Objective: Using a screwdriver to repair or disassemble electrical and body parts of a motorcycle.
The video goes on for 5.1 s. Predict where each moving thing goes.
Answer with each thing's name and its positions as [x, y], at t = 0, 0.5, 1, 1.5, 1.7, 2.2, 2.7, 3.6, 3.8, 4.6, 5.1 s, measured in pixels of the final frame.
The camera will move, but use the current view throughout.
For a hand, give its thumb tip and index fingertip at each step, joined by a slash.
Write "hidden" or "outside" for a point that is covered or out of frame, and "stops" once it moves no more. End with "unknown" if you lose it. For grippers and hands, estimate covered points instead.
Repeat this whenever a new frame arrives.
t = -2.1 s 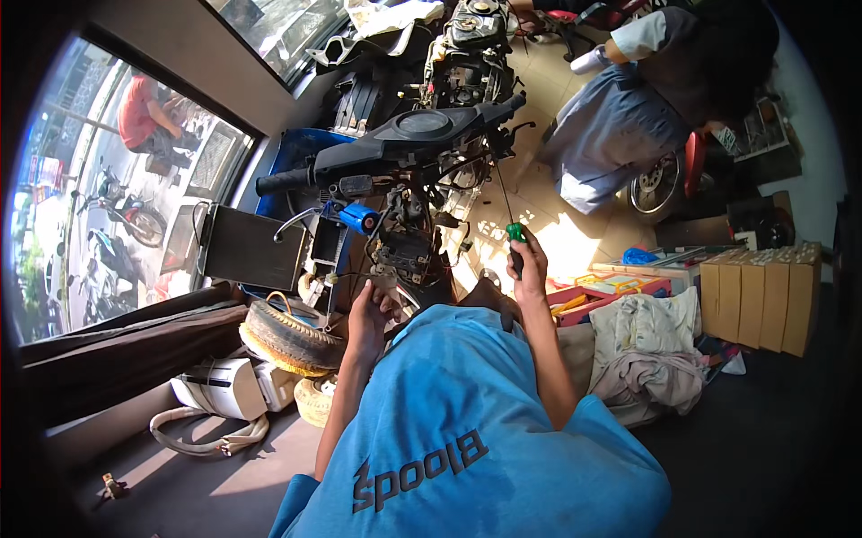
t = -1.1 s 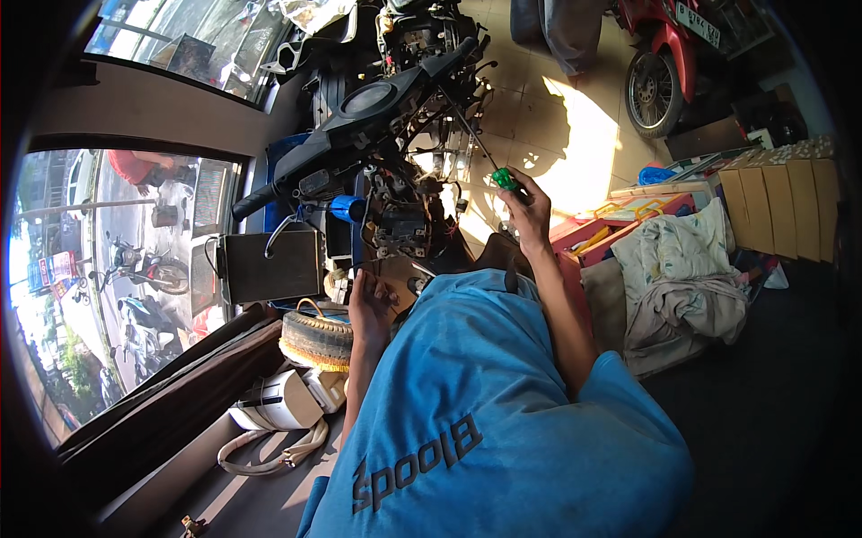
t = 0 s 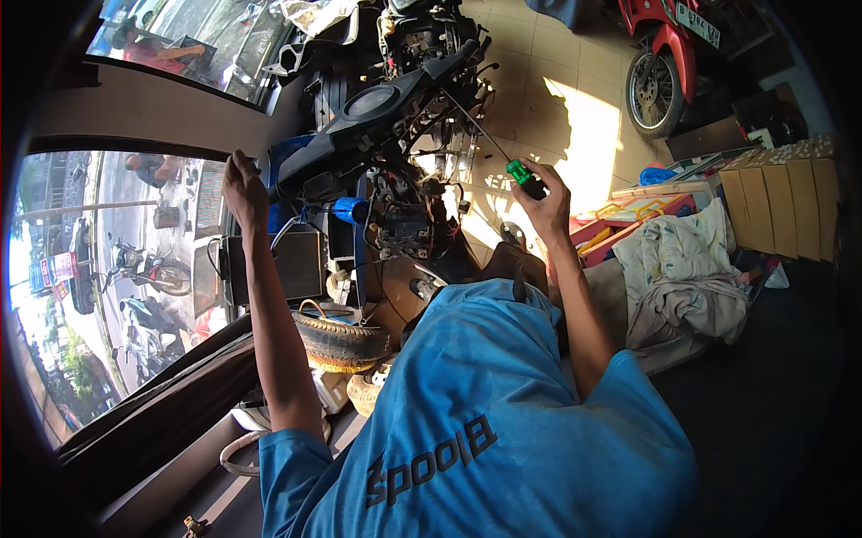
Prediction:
long screwdriver with green and black handle: [510, 163] [503, 165] [509, 159] [509, 198] [503, 196] [480, 197] [486, 187] [511, 174] [506, 174] [507, 170] [499, 169]
left hand: [238, 152]/[252, 164] [252, 141]/[260, 152] [252, 155]/[260, 168] [247, 136]/[259, 146] [253, 128]/[262, 145] [254, 128]/[259, 145] [255, 129]/[261, 143] [252, 131]/[263, 146] [226, 172]/[248, 174] [458, 143]/[472, 145] [466, 128]/[476, 137]
right hand: [519, 185]/[526, 160] [511, 187]/[518, 161] [520, 179]/[520, 160] [515, 217]/[518, 198] [510, 217]/[515, 198] [483, 218]/[491, 199] [489, 208]/[497, 188] [514, 194]/[524, 170] [527, 178]/[513, 190] [514, 187]/[522, 170] [540, 176]/[512, 196]

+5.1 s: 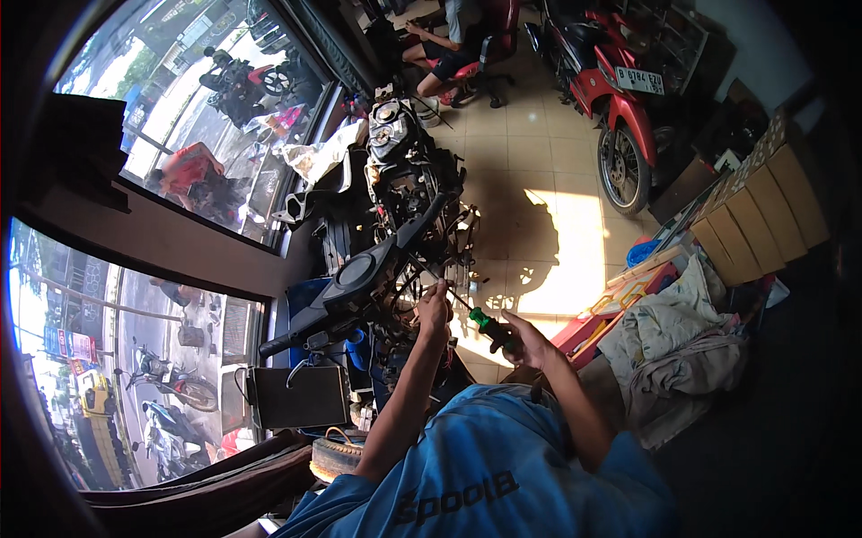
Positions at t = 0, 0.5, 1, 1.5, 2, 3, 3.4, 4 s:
long screwdriver with green and black handle: [473, 311] [478, 311] [476, 307] [476, 312] [465, 340] [445, 371] [447, 364] [443, 361]
black motorcycle handlebar with speedometer cover: [361, 278] [361, 278] [352, 261] [341, 280] [340, 286] [365, 277] [349, 275] [349, 275]
left hand: [442, 279]/[453, 284] [440, 266]/[433, 280] [435, 176]/[420, 202] [447, 221]/[424, 218] [464, 235]/[444, 231] [482, 252]/[464, 247] [408, 286]/[406, 296] [404, 332]/[420, 333]
right hand: [508, 310]/[489, 331] [496, 311]/[487, 328] [493, 310]/[489, 328] [491, 314]/[484, 328] [481, 346]/[474, 358] [456, 383]/[449, 391] [460, 375]/[453, 394] [456, 375]/[444, 386]

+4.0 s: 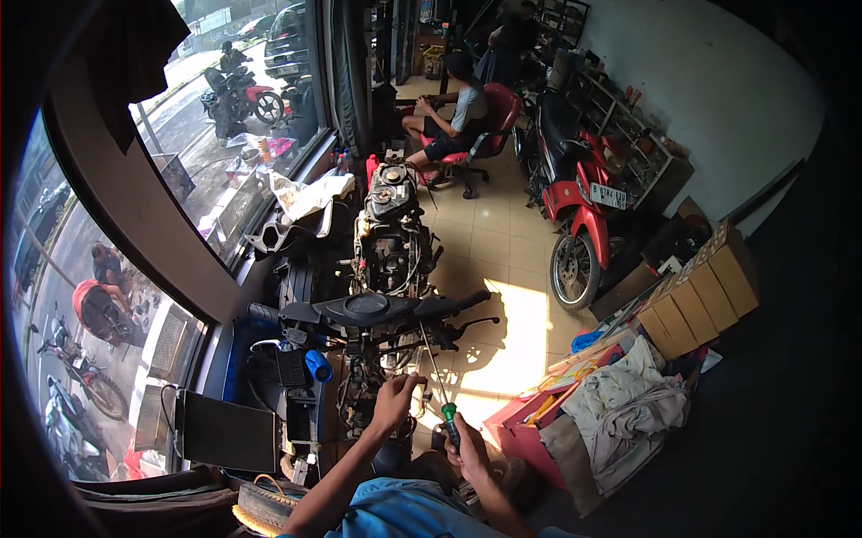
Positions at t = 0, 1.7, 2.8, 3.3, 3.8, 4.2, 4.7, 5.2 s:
left hand: [415, 374]/[422, 379] [434, 333]/[442, 350] [429, 331]/[439, 347] [428, 328]/[437, 344] [427, 325]/[436, 337] [423, 317]/[425, 324] [425, 320]/[432, 322] [427, 323]/[437, 323]
right hand: [461, 417]/[445, 429] [452, 423]/[465, 410] [455, 421]/[459, 412] [454, 420]/[443, 411] [465, 419]/[439, 421] [453, 417]/[452, 408] stops

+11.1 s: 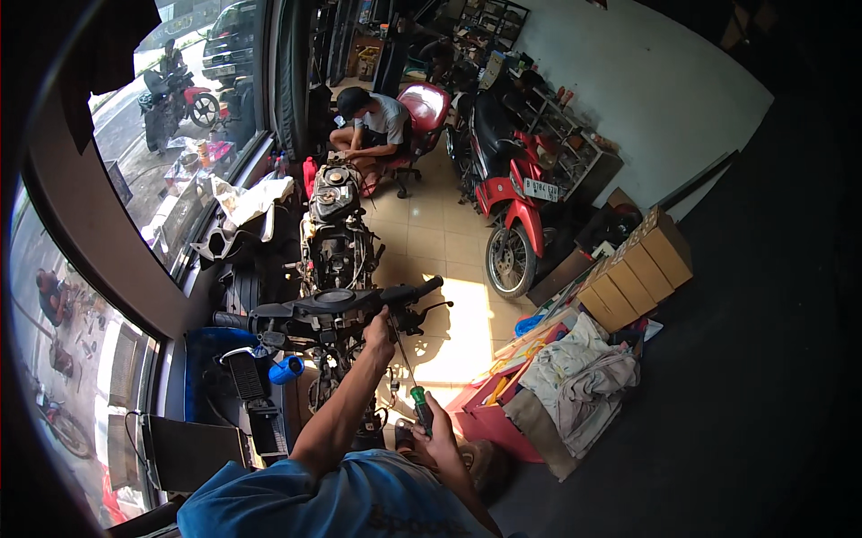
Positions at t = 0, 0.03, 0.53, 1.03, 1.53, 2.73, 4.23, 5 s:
long screwdriver with green and black handle: [415, 387] [415, 387] [423, 385] [417, 388] [435, 400] [429, 403] stops
right hand: [428, 398]/[423, 396] [430, 398]/[419, 398] [424, 401]/[435, 391] [415, 402]/[416, 405] [435, 414]/[433, 414] [430, 417]/[430, 418] stops

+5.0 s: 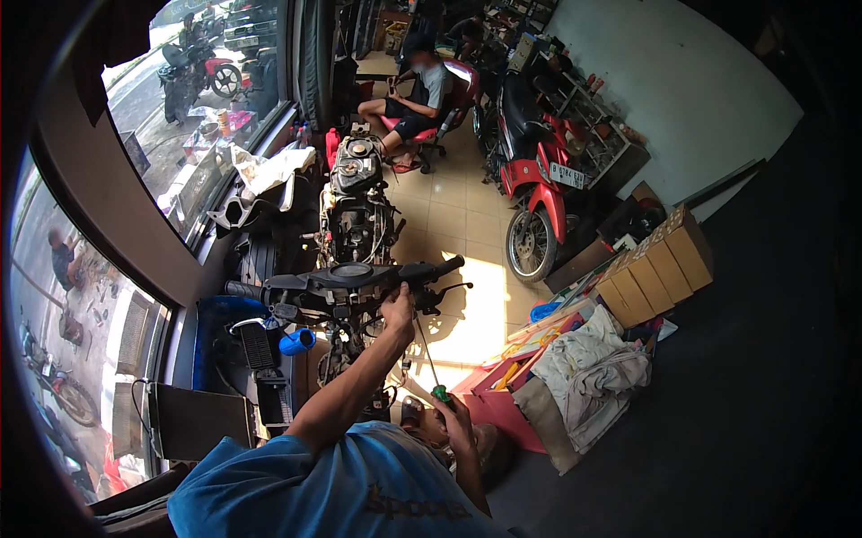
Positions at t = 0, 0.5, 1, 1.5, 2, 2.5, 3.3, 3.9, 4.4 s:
long screwdriver with green and black handle: [438, 386] [435, 385] [434, 384] [436, 387] [438, 389] [439, 393] [429, 375] [431, 370] [434, 368]
right hand: [437, 400]/[436, 401] [435, 399]/[435, 400] [435, 399]/[433, 398] [436, 400]/[436, 402] [437, 402]/[437, 403] [438, 406]/[436, 405] [428, 389]/[425, 388] [432, 383]/[427, 383] [434, 382]/[430, 381]

